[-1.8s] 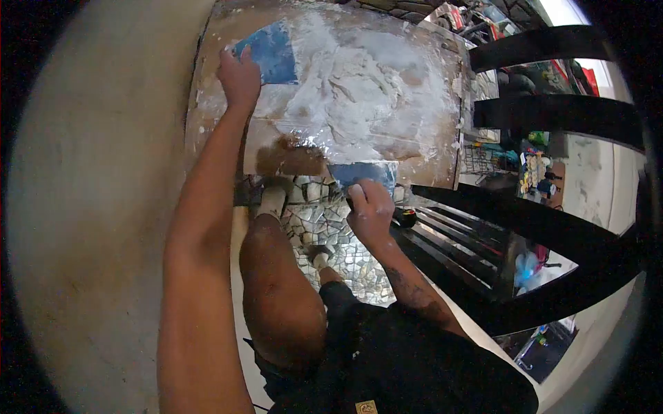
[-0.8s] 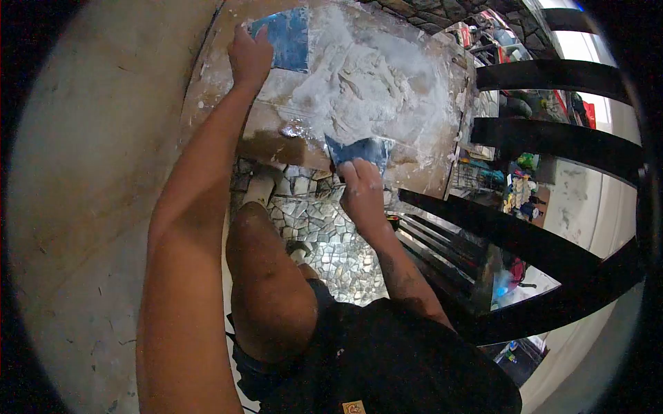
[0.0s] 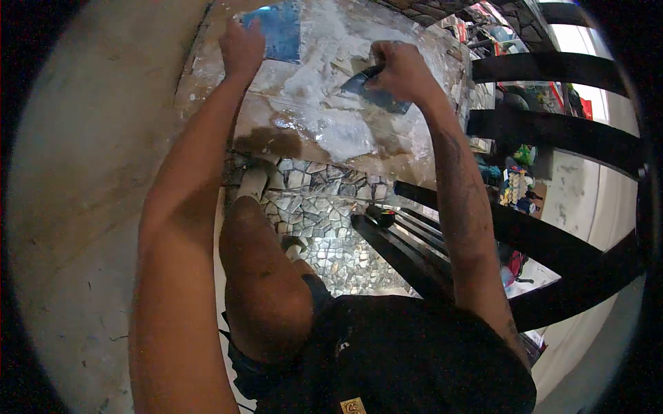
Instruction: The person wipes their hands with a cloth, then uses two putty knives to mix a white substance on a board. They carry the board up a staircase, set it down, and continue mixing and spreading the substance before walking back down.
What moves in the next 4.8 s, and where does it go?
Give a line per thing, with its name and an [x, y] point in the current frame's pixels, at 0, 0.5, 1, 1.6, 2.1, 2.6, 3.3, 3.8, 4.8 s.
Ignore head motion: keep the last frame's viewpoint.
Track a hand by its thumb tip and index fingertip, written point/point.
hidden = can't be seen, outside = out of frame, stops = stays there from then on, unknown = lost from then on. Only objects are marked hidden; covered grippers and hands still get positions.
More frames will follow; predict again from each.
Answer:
blue steel putty knife: [374, 90] [358, 146] [344, 104] [386, 76] [371, 92] [363, 97] [373, 70] [358, 88] [367, 53]
right hand: [370, 83]/[383, 64] [371, 170]/[364, 157] [366, 105]/[363, 95] [392, 77]/[402, 61] [393, 103]/[384, 90] [386, 101]/[375, 88] [386, 84]/[378, 72] [370, 90]/[368, 84] [378, 70]/[373, 59]

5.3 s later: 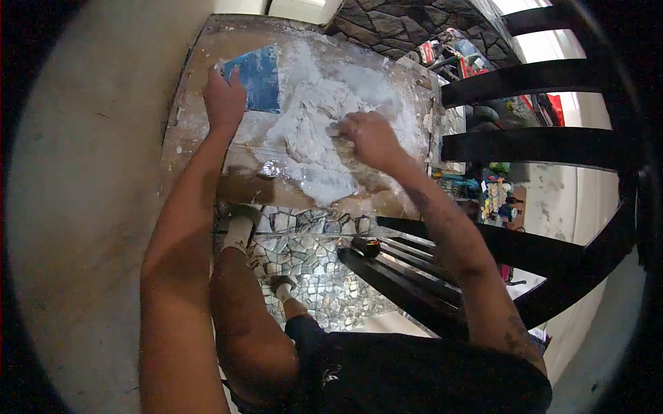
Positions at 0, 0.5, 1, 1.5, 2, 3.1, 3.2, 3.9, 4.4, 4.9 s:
blue steel putty knife: [254, 79] [254, 78] [253, 78] [254, 77] [252, 75] [410, 121] [402, 110] [424, 118] [373, 90] [375, 87]
blue steel putty knife: [337, 130] [351, 92] [330, 109] [343, 120] [369, 98] [422, 111] [424, 111] [430, 118] [438, 125] [401, 122]
left hand: [236, 70]/[218, 67] [237, 69]/[222, 68] [236, 70]/[220, 67] [236, 66]/[222, 66] [234, 69]/[221, 68] [398, 139]/[398, 121] [392, 125]/[386, 112] [415, 127]/[407, 119] [367, 96]/[348, 89] [370, 97]/[343, 62]
right hand: [353, 127]/[348, 118] [363, 103]/[357, 95] [342, 122]/[339, 107] [353, 130]/[342, 120] [384, 106]/[387, 102] [418, 127]/[412, 123] [422, 127]/[419, 121] [418, 137]/[421, 132] [441, 142]/[458, 136] [405, 173]/[415, 152]

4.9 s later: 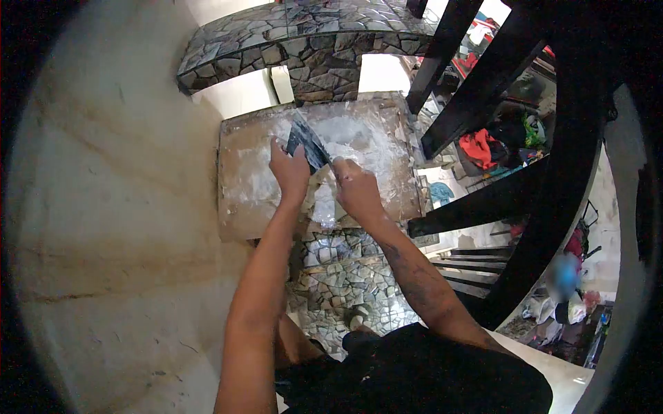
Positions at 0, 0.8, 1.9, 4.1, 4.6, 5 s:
blue steel putty knife: [300, 140] [338, 152] [317, 160] [319, 152] [296, 177] [296, 177]
blue steel putty knife: [320, 152] [346, 147] [338, 153] [382, 178] stops
left hand: [299, 147]/[277, 137] [320, 161]/[316, 154] [328, 184]/[328, 183] [349, 178]/[336, 167] [432, 333]/[429, 317] [366, 380]/[356, 377]
right hand: [342, 181]/[339, 165] [350, 166]/[348, 161] [349, 147]/[347, 141] [413, 373]/[412, 374] [438, 344]/[436, 344] [417, 342]/[416, 341]

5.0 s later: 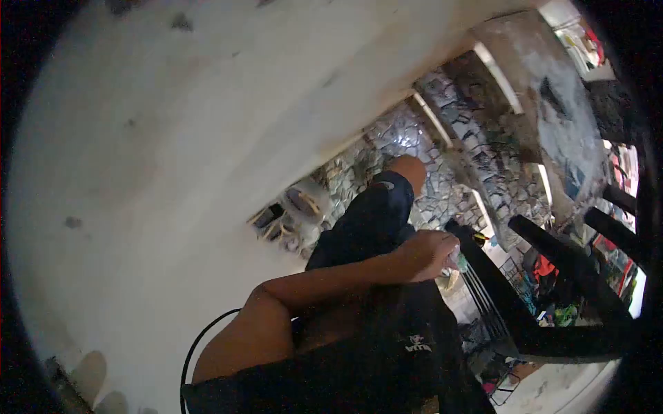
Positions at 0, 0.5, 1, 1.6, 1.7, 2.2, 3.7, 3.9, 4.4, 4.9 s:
left hand: [452, 266]/[452, 252] [364, 220]/[358, 213] [311, 280]/[303, 274] [398, 249]/[396, 245] [405, 263]/[403, 259] [392, 234]/[396, 230] [420, 304]/[422, 298] [433, 311]/[436, 306] [478, 355]/[480, 351] [497, 311]/[497, 306]
right hand: [435, 282]/[433, 280] [375, 229]/[375, 224] [418, 308]/[420, 305] [404, 331]/[406, 328] [399, 334]/[401, 330] [380, 338]/[381, 337] [381, 362]/[381, 360] [396, 372]/[395, 371] [411, 364]/[409, 363] [462, 363]/[462, 362]

